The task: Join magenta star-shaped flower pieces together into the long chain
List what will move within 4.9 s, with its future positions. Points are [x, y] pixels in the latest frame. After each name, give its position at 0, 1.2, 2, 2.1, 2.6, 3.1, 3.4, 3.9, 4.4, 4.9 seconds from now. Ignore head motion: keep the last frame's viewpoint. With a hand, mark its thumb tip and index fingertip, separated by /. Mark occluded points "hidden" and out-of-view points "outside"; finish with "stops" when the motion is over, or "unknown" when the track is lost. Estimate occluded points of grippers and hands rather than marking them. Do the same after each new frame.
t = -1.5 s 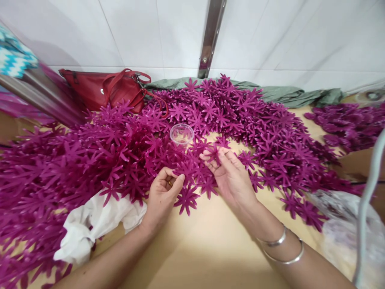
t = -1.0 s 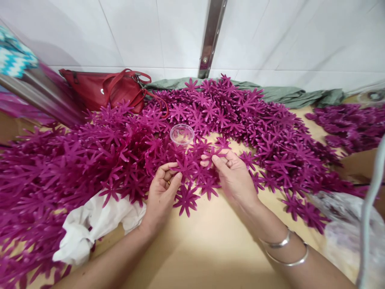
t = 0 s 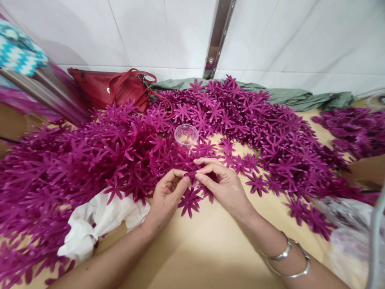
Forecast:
chain of magenta star-shaped flowers: [194, 173] [194, 175] [198, 174] [198, 174] [196, 178] [196, 178] [196, 180] [195, 179] [194, 180] [195, 183]
left hand: [192, 177]/[187, 180] [192, 177]/[188, 178] [180, 170]/[175, 163] [179, 170]/[178, 164] [193, 179]/[191, 176] [189, 175]/[184, 168] [190, 177]/[188, 167] [184, 173]/[183, 174] [186, 174]/[185, 174] [190, 178]/[187, 168]
right hand: [197, 174]/[195, 176] [197, 173]/[194, 178] [217, 154]/[215, 156] [213, 158]/[212, 157] [193, 179]/[203, 182] [212, 159]/[212, 160] [201, 170]/[203, 174] [207, 165]/[209, 177] [202, 170]/[201, 159] [197, 174]/[201, 178]

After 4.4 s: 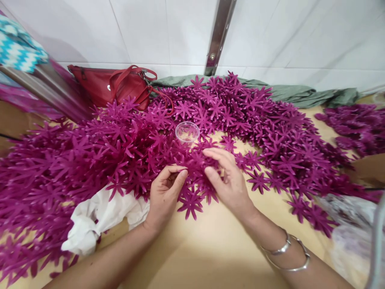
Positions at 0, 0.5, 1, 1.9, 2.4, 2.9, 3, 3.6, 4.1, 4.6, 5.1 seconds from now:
chain of magenta star-shaped flowers: [196, 177] [196, 180] [195, 184] [197, 185] [196, 182] [198, 187] [198, 187] [200, 180] [197, 181] [198, 182] [197, 185]
left hand: [188, 171]/[186, 171] [191, 175]/[189, 165] [193, 177]/[192, 175] [194, 178]/[194, 175] [183, 170]/[184, 171] [195, 179]/[195, 180] [194, 178]/[194, 182] [185, 175]/[181, 163] [189, 175]/[183, 160] [191, 176]/[187, 166] [188, 174]/[189, 170]
right hand: [204, 167]/[203, 156] [198, 171]/[202, 175] [194, 175]/[201, 183] [192, 186]/[203, 183] [199, 188]/[212, 183] [195, 180]/[201, 183] [194, 182]/[200, 183] [213, 167]/[213, 155] [196, 175]/[196, 161] [199, 170]/[203, 175] [205, 170]/[210, 187]

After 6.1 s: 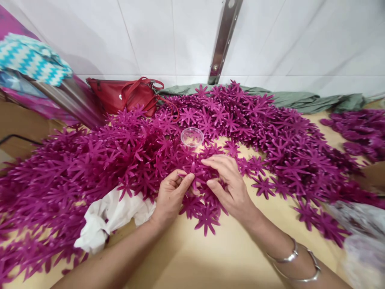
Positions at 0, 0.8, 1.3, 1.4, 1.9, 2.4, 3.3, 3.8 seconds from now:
chain of magenta star-shaped flowers: [200, 189] [206, 193] [206, 194] [204, 189] [204, 189] [205, 189] [207, 183] [201, 178]
left hand: [195, 174]/[191, 181] [199, 179]/[196, 173] [200, 182]/[198, 178] [191, 176]/[189, 175] [189, 174]/[179, 163] [186, 178]/[188, 171] [186, 182]/[187, 167] [207, 200]/[215, 191]
right hand: [203, 181]/[200, 163] [205, 173]/[210, 179] [206, 172]/[214, 181] [216, 163]/[221, 174] [215, 161]/[220, 161] [207, 171]/[203, 166] [255, 167]/[244, 160] [241, 167]/[237, 165]

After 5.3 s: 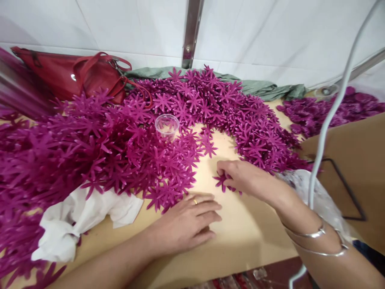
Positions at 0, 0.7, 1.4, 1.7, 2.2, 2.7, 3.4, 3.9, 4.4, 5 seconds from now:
magenta star-shaped flower piece: [224, 180] [178, 172] [188, 174] [175, 165] [173, 158] [162, 158] [175, 156] [168, 160] [172, 162] [175, 163]
left hand: [215, 233]/[221, 219] [188, 175]/[188, 162] [190, 171]/[194, 173] [177, 159]/[180, 160] [169, 157]/[172, 151] [155, 151]/[169, 149] [172, 158]/[171, 148] [160, 152]/[171, 147] [170, 157]/[171, 146] [176, 160]/[178, 154]
right hand: [228, 175]/[224, 177] [182, 169]/[174, 175] [195, 117]/[182, 121] [163, 132]/[161, 131] [146, 132]/[162, 136] [163, 159]/[167, 162] [181, 149]/[181, 142] [172, 164]/[172, 165] [176, 162]/[170, 159] [144, 130]/[162, 135]

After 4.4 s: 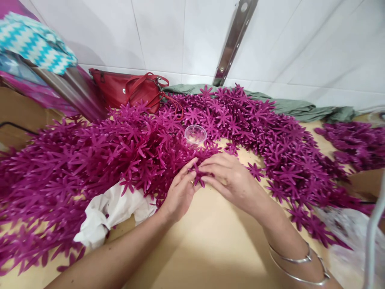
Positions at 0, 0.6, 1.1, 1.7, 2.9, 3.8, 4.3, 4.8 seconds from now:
magenta star-shaped flower piece: [199, 175] [202, 176] [199, 171] [195, 170] [204, 176] [206, 181] stops
left hand: [197, 170]/[198, 159] [205, 174]/[205, 168] [187, 161]/[198, 158] [185, 160]/[198, 158] [209, 180]/[207, 171] [207, 177]/[204, 172] [208, 177]/[205, 174] [206, 176]/[205, 177]
right hand: [204, 176]/[198, 172] [175, 140]/[188, 146] [188, 151]/[190, 154] [203, 195]/[194, 176] [211, 172]/[210, 169] [207, 174]/[205, 174] [206, 179]/[200, 175] [209, 176]/[208, 177]

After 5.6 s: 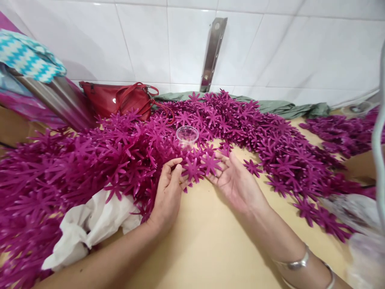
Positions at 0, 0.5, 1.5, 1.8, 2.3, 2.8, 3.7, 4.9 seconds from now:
magenta star-shaped flower piece: [193, 169] [199, 172] [193, 169] [194, 168] [188, 165] [187, 167] [189, 166] [214, 240]
magenta star-shaped flower piece: [211, 164] [218, 162] [219, 161] [210, 171] [201, 161] [201, 162] [214, 162] [210, 169]
left hand: [184, 164]/[181, 161] [200, 174]/[189, 163] [196, 171]/[188, 159] [193, 169]/[190, 158] [192, 168]/[185, 159] [188, 166]/[182, 157] [192, 169]/[187, 162] [202, 185]/[200, 169]
right hand: [223, 154]/[217, 154] [217, 159]/[219, 153] [212, 162]/[216, 153] [200, 173]/[205, 168] [198, 180]/[190, 170] [202, 182]/[189, 180] [214, 163]/[217, 163] [209, 165]/[214, 162]

